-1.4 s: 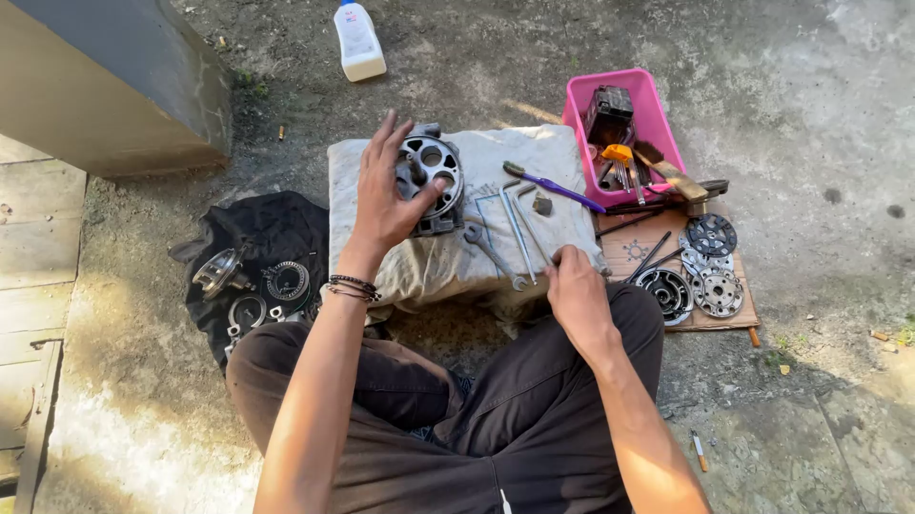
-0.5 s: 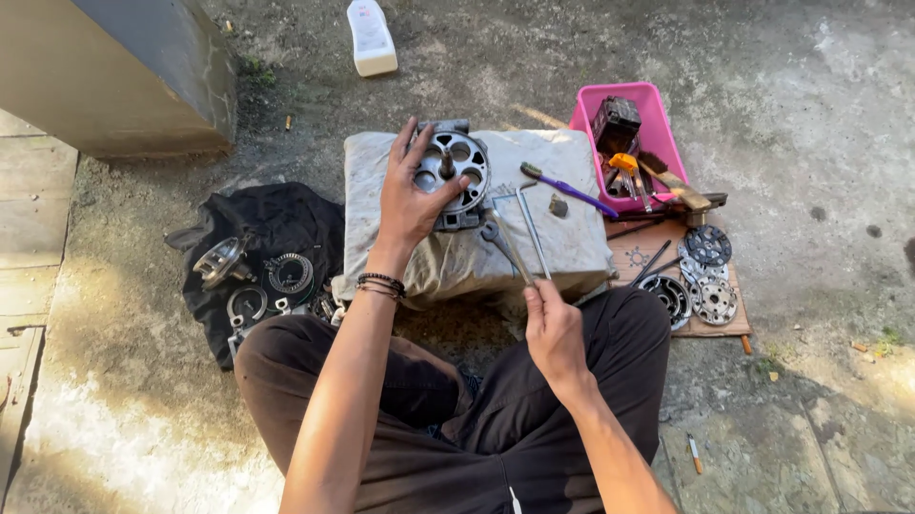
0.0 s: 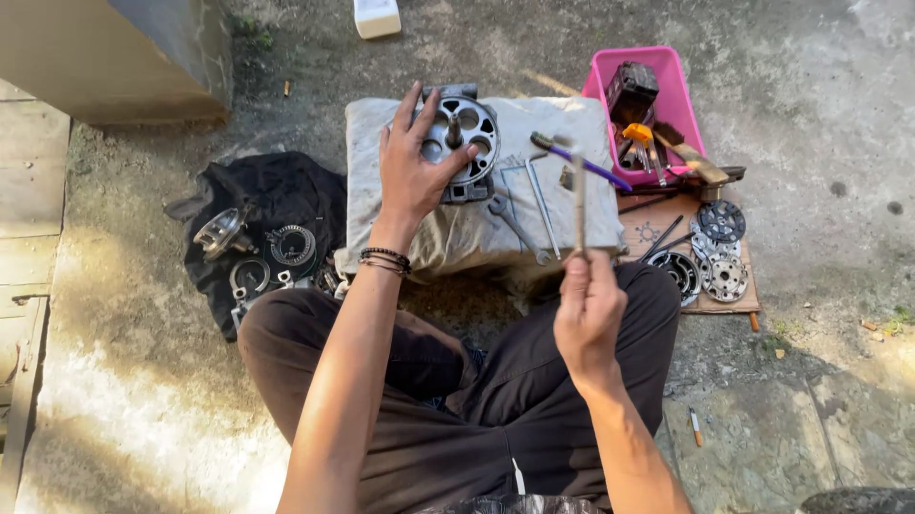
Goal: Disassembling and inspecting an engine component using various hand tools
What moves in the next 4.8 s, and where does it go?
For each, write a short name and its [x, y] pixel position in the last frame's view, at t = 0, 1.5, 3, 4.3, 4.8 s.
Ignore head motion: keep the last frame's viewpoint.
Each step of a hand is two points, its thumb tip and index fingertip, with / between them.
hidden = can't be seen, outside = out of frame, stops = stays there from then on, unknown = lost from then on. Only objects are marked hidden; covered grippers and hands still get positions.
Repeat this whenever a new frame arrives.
metal compressor body with shaft: [457, 143] [462, 138] [444, 171] stops
large L-shaped socket wrench: [579, 207] [592, 193] [576, 238] [641, 108] [539, 173]
left hand: [479, 150]/[441, 94] [473, 145]/[440, 86] [444, 164]/[457, 121] [452, 155]/[458, 122] [457, 157]/[462, 119]
right hand: [573, 261]/[563, 266] [592, 239]/[568, 254] [585, 274]/[567, 285] [623, 184]/[601, 198] [566, 200]/[558, 220]

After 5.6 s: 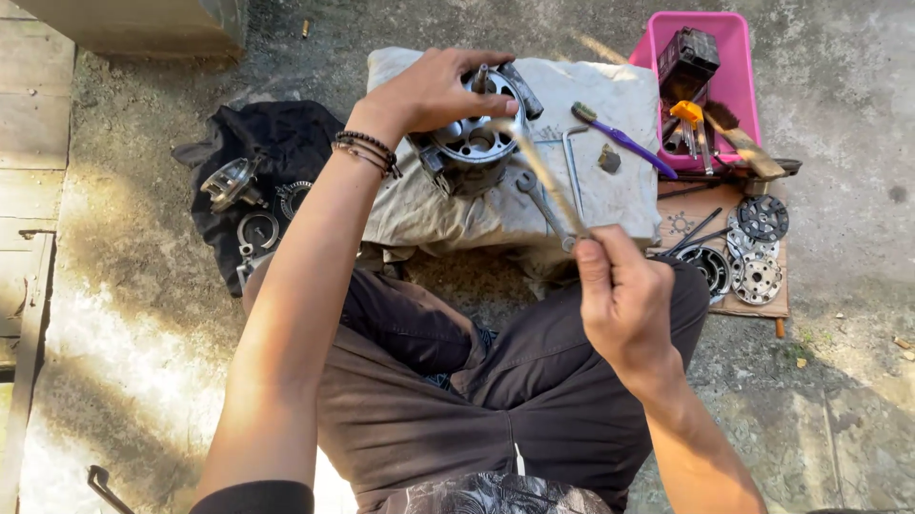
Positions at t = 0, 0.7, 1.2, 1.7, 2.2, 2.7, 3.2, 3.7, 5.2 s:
large L-shaped socket wrench: [549, 183] [571, 201] [498, 222] [529, 213] [543, 222] [510, 216] [532, 207] [497, 223] [609, 220]
right hand: [579, 244]/[577, 255] [581, 268]/[570, 266] [526, 268]/[530, 271] [541, 263]/[541, 266] [547, 271]/[551, 258] [532, 268]/[531, 274] [548, 262]/[551, 270] [526, 268]/[533, 276] [608, 281]/[594, 293]

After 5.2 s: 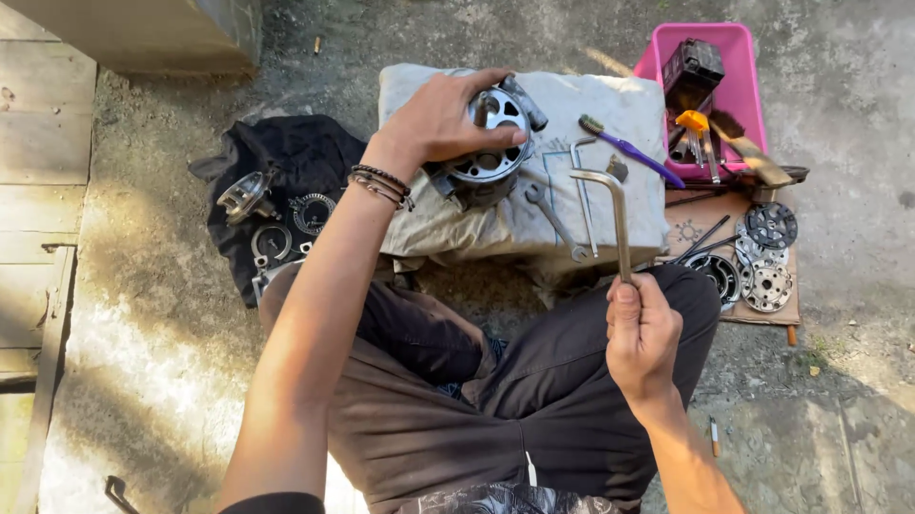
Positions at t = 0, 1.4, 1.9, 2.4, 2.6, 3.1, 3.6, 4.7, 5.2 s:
metal compressor body with shaft: [486, 143] [459, 144] [480, 153] [484, 154] [472, 161] [465, 160] [459, 181] [492, 232] [497, 225]
large L-shaped socket wrench: [620, 228] [632, 283] [628, 276] [627, 280] [629, 280] [593, 204] [576, 197] [614, 209] [614, 209]
left hand: [520, 140]/[502, 74] [453, 124]/[479, 82] [502, 134]/[520, 85] [492, 205]/[472, 88] [478, 211]/[444, 90] [475, 202]/[434, 102] [454, 231]/[433, 117] [464, 264]/[481, 269] [459, 214]/[457, 182]
right hand: [621, 287]/[607, 299] [631, 320]/[615, 326] [626, 316]/[614, 320] [627, 321]/[615, 323] [630, 320]/[618, 322] [615, 230]/[617, 227] [589, 214]/[598, 198] [500, 312]/[552, 191] [550, 241]/[539, 166]

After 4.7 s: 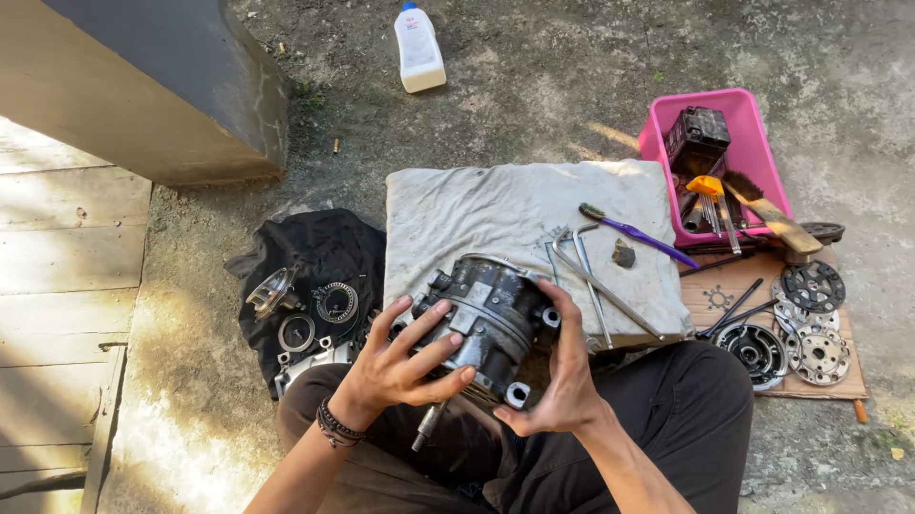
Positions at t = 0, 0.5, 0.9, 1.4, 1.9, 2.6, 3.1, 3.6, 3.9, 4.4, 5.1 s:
metal compressor body with shaft: [483, 326] [491, 314] [466, 267] [462, 268] [464, 262] [462, 257] [466, 261] [461, 260] [464, 248] stops
large L-shaped socket wrench: [603, 291] [603, 291] [603, 291] [603, 291] [603, 291] [603, 291] [587, 282] [572, 274] [553, 264] [547, 277] [628, 281]
left hand: [461, 356]/[474, 365] [451, 308]/[453, 269] [418, 239]/[428, 248] [422, 244]/[417, 258] [424, 198]/[421, 213] [417, 210]/[424, 244] [424, 204]/[424, 232] [420, 226]/[437, 204] [419, 217]/[435, 193] [428, 222]/[443, 199] [428, 213]/[439, 199]
right hand: [496, 411]/[538, 282] [541, 334]/[530, 250] [518, 232]/[493, 238] [493, 227]/[485, 234] [502, 222]/[498, 231] [493, 160]/[491, 204] [524, 166]/[516, 184] [603, 286]/[610, 282] [604, 280]/[601, 276] [593, 297]/[589, 287] [644, 322]/[635, 304]

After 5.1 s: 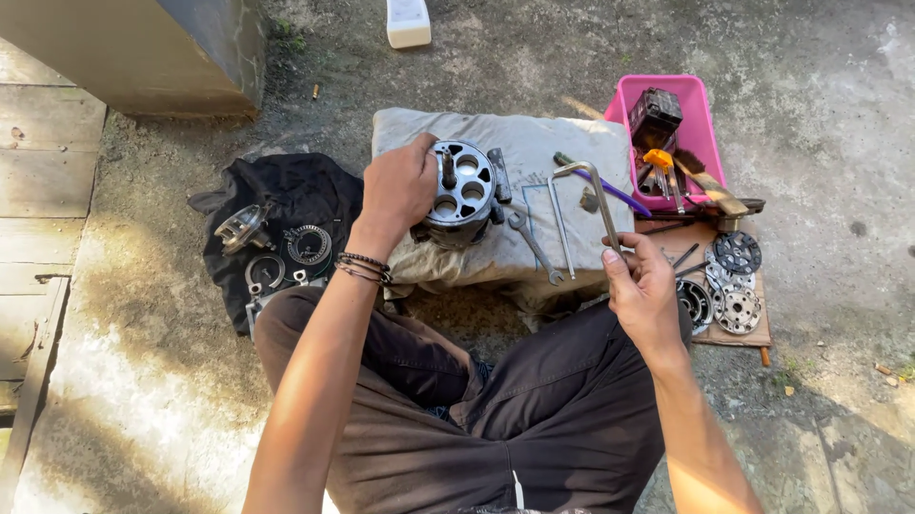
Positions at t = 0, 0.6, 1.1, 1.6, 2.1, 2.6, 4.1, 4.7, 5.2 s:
metal compressor body with shaft: [457, 191] [441, 197] [438, 191] [430, 179] [432, 174] [439, 163] [456, 178] [435, 193] [438, 185]
large L-shaped socket wrench: [605, 211] [605, 237] [597, 245] [597, 247] [602, 261] stops
left hand: [428, 154]/[436, 146] [406, 157]/[419, 147] [410, 135]/[425, 139] [407, 129]/[418, 140] [400, 126]/[419, 131] [405, 129]/[418, 146] [475, 205]/[456, 118] [429, 263]/[402, 208] [426, 271]/[393, 197]
right hand: [611, 257]/[604, 242] [620, 262]/[613, 259] [613, 269]/[612, 261] [610, 273]/[608, 259] [548, 252]/[567, 218] [418, 216]/[480, 153] [441, 241]/[483, 179] [453, 258]/[435, 134] [452, 234]/[434, 143]

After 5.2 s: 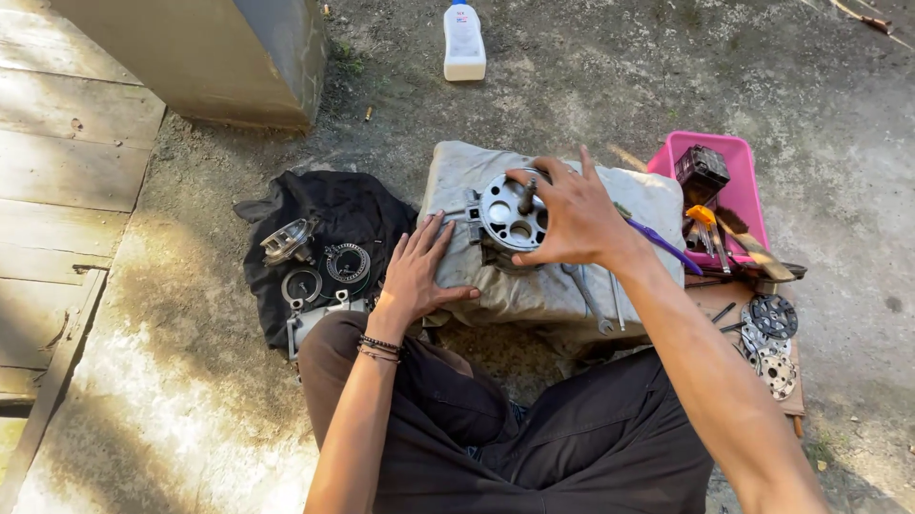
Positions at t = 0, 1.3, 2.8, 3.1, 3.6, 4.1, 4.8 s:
large L-shaped socket wrench: [656, 311] [656, 311] [642, 272] [648, 279] [654, 293] [643, 304] [639, 282]
left hand: [480, 298]/[455, 221] [507, 263]/[470, 199] [458, 268]/[429, 219] [444, 249]/[437, 268] [499, 254]/[481, 219] [515, 247]/[505, 212] [510, 243]/[501, 209]
right hand: [517, 266]/[512, 176] [569, 228]/[552, 228] [631, 272]/[633, 262] [669, 291]/[667, 297] [675, 305]/[668, 308] [678, 307]/[681, 301] [658, 307]/[657, 298]

